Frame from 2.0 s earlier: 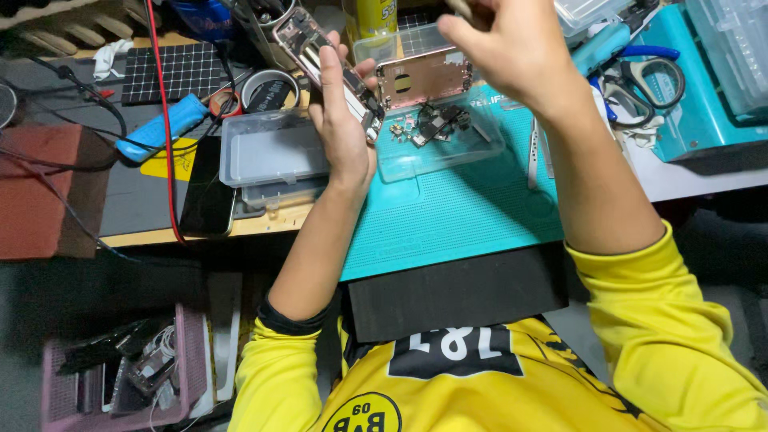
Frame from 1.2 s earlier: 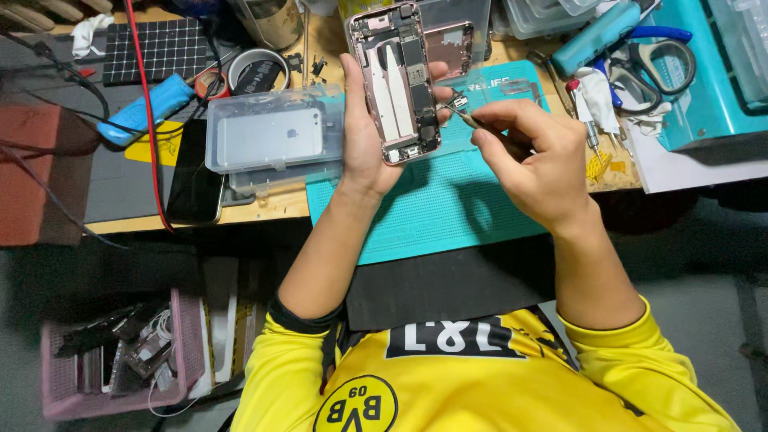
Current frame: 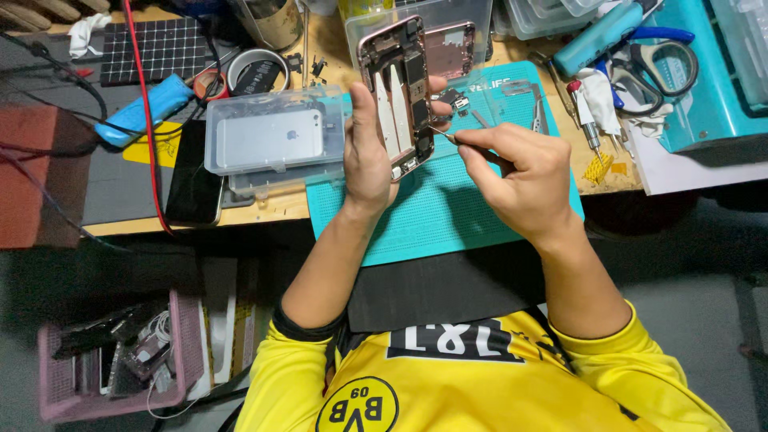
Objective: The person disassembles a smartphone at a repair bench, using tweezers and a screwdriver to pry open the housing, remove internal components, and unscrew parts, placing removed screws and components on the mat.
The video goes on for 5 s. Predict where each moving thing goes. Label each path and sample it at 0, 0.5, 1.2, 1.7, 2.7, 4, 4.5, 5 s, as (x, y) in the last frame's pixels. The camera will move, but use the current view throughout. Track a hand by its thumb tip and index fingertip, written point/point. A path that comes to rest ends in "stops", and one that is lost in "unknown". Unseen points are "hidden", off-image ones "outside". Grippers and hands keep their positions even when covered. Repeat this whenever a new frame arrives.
opened rose-gold smartphone: (397, 98) (417, 79) (405, 76) (420, 82) (398, 85) (360, 85) (368, 87) (366, 86)
brass precision screwdriver: (482, 151) (468, 136) (458, 131) (467, 133) (462, 132) (522, 74) (491, 78) (501, 100)
left hand: (352, 90)/(424, 76) (425, 122)/(428, 73) (405, 117)/(422, 71) (412, 121)/(434, 78) (377, 111)/(421, 74) (308, 77)/(378, 43) (315, 76)/(389, 44) (319, 83)/(385, 51)
right hand: (465, 148)/(460, 133) (448, 134)/(447, 136) (447, 125)/(439, 130) (458, 122)/(450, 119) (453, 126)/(446, 127) (504, 93)/(495, 81) (484, 85)/(484, 83) (476, 106)/(498, 89)

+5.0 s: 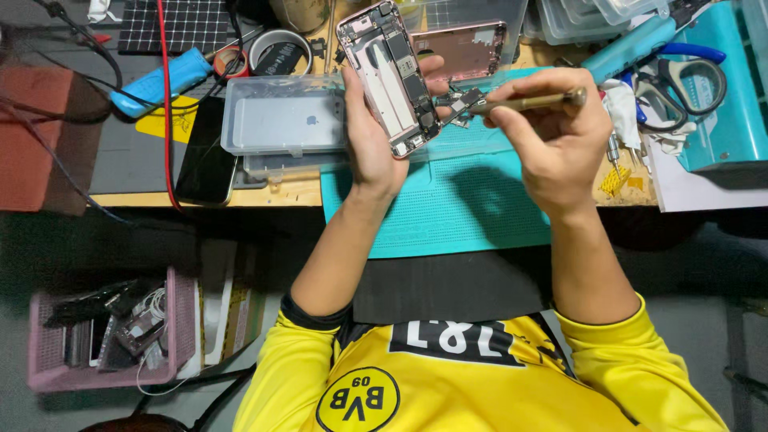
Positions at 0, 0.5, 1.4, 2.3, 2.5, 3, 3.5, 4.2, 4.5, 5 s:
opened rose-gold smartphone: (389, 78) (396, 81) (438, 90) (408, 77) (406, 77) (403, 80) (397, 81) (390, 83) (379, 85) (372, 76)
brass precision screwdriver: (524, 103) (484, 113) (488, 125) (481, 128) (482, 126) (480, 127) (480, 127) (484, 125) (521, 117) (513, 86)
left hand: (342, 71)/(411, 44) (352, 82)/(424, 62) (431, 146)/(427, 62) (395, 125)/(424, 79) (392, 120)/(425, 81) (390, 118)/(423, 77) (375, 114)/(420, 79) (355, 99)/(417, 69) (338, 88)/(405, 59) (331, 75)/(385, 41)
right hand: (498, 108)/(523, 93) (466, 121)/(509, 88) (478, 117)/(473, 119) (469, 125)/(470, 118) (469, 132)/(472, 114) (469, 130)/(471, 116) (466, 133)/(471, 118) (473, 132)/(479, 123) (505, 116)/(521, 104) (506, 80)/(511, 84)

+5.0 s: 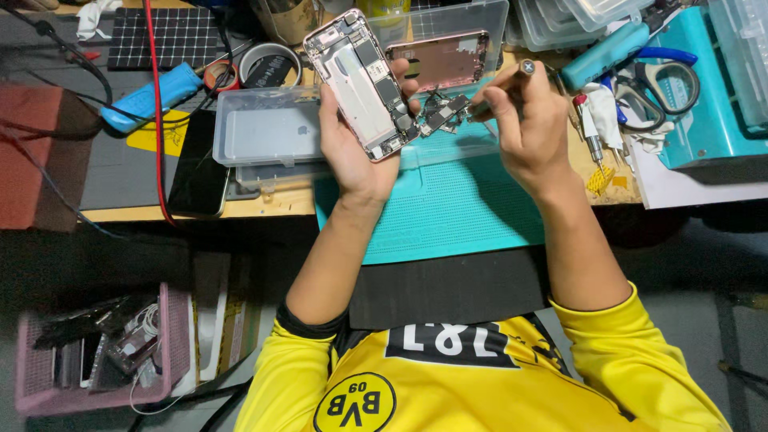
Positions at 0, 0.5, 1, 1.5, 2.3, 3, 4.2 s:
opened rose-gold smartphone: (361, 85) (368, 84) (368, 86) (365, 85) (400, 83) (377, 79) (365, 84)
brass precision screwdriver: (498, 91) (488, 88) (472, 129) (466, 135) (462, 138) (461, 135) (459, 152)
left hand: (321, 86)/(372, 51) (326, 83)/(385, 50) (328, 87)/(381, 55) (338, 88)/(384, 61) (414, 127)/(418, 86) (384, 110)/(401, 75) (331, 93)/(393, 71)
right hand: (491, 86)/(496, 89) (482, 87)/(489, 87) (458, 129)/(464, 119) (449, 135)/(460, 126) (445, 142)/(445, 132) (449, 144)/(446, 131) (441, 151)/(437, 139)

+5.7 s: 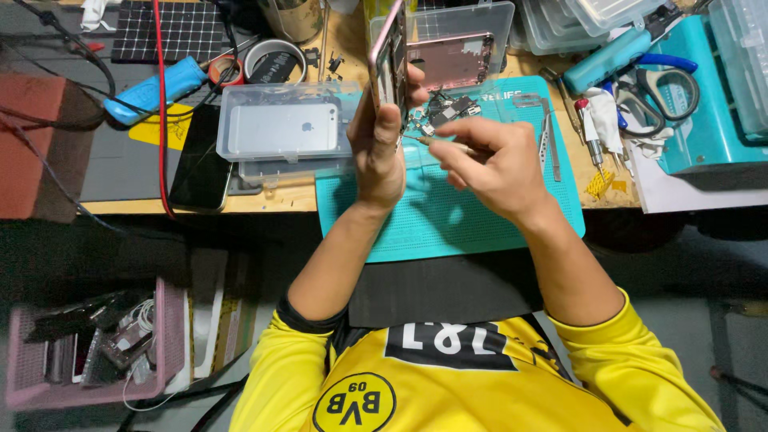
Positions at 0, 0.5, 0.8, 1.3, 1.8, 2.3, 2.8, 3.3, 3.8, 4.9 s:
opened rose-gold smartphone: (390, 64) (383, 70) (378, 70) (375, 74) (333, 76) (346, 80) (361, 84) (364, 84) (363, 83) (441, 119)
brass precision screwdriver: (456, 148) (455, 148) (454, 147) (453, 147) (512, 114) (507, 91) (488, 121) (463, 139) (463, 139) hidden
left hand: (385, 108)/(409, 83) (375, 107)/(405, 81) (365, 102)/(402, 81) (357, 99)/(400, 79) (307, 87)/(357, 60) (300, 76)/(363, 50) (317, 84)/(389, 59) (320, 85)/(390, 61) (318, 86)/(388, 60) (450, 163)/(440, 84)
right hand: (435, 150)/(437, 136) (436, 148)/(433, 135) (437, 148)/(431, 139) (438, 149)/(434, 135) (505, 113)/(510, 108) (505, 79)/(504, 88) (470, 123)/(478, 117) (449, 140)/(458, 124) (448, 138)/(459, 126) (447, 144)/(445, 159)

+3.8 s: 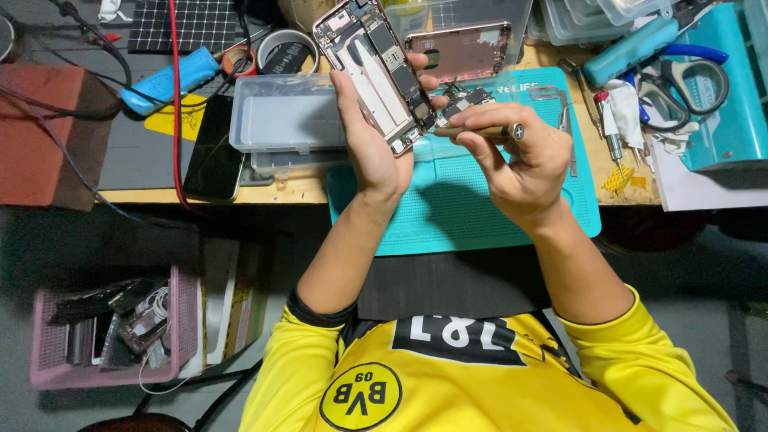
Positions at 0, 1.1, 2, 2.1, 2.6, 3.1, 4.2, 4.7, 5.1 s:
opened rose-gold smartphone: (376, 74) (455, 112) (425, 80) (418, 76) (410, 68) (408, 70) (385, 73) (340, 75) (378, 78)
brass precision screwdriver: (476, 132) hidden (473, 146) (463, 144) (468, 146) (465, 147) (469, 144) (505, 111) (490, 99)
left hand: (330, 77)/(401, 50) (463, 157)/(454, 75) (431, 132)/(419, 59) (427, 128)/(416, 58) (418, 117)/(425, 70) (417, 118)/(424, 74) (371, 106)/(406, 69) (328, 72)/(357, 44) (364, 71)/(403, 51)
right hand: (461, 131)/(473, 119) (460, 137)/(458, 152) (451, 149)/(447, 137) (453, 145)/(446, 137) (448, 145)/(443, 141) (444, 147)/(440, 137) (453, 151)/(445, 137) (497, 137)/(492, 97) (489, 98)/(475, 89)

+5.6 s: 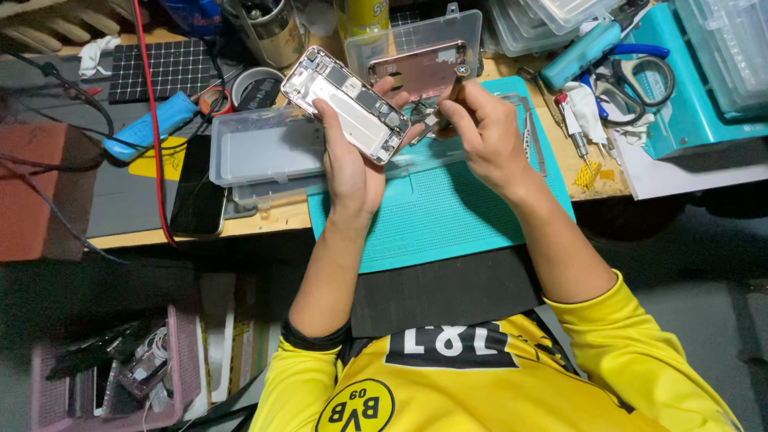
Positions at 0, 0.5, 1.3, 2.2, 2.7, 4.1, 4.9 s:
opened rose-gold smartphone: (346, 104) (357, 100) (354, 94) (349, 95) (354, 99) (376, 92) (373, 93)
brass precision screwdriver: (450, 96) (463, 96) (443, 158) (438, 159) (436, 165) stops
left hand: (315, 107)/(366, 75) (310, 107)/(374, 70) (304, 103)/(370, 55) (304, 111)/(366, 62) (313, 123)/(369, 77) (357, 138)/(394, 105) (350, 133)/(392, 102)
right hand: (446, 102)/(439, 102) (455, 104)/(457, 99) (429, 162)/(423, 148) (423, 159)/(418, 149) (420, 159)/(417, 154) (412, 161)/(415, 160) (422, 146)/(416, 152)

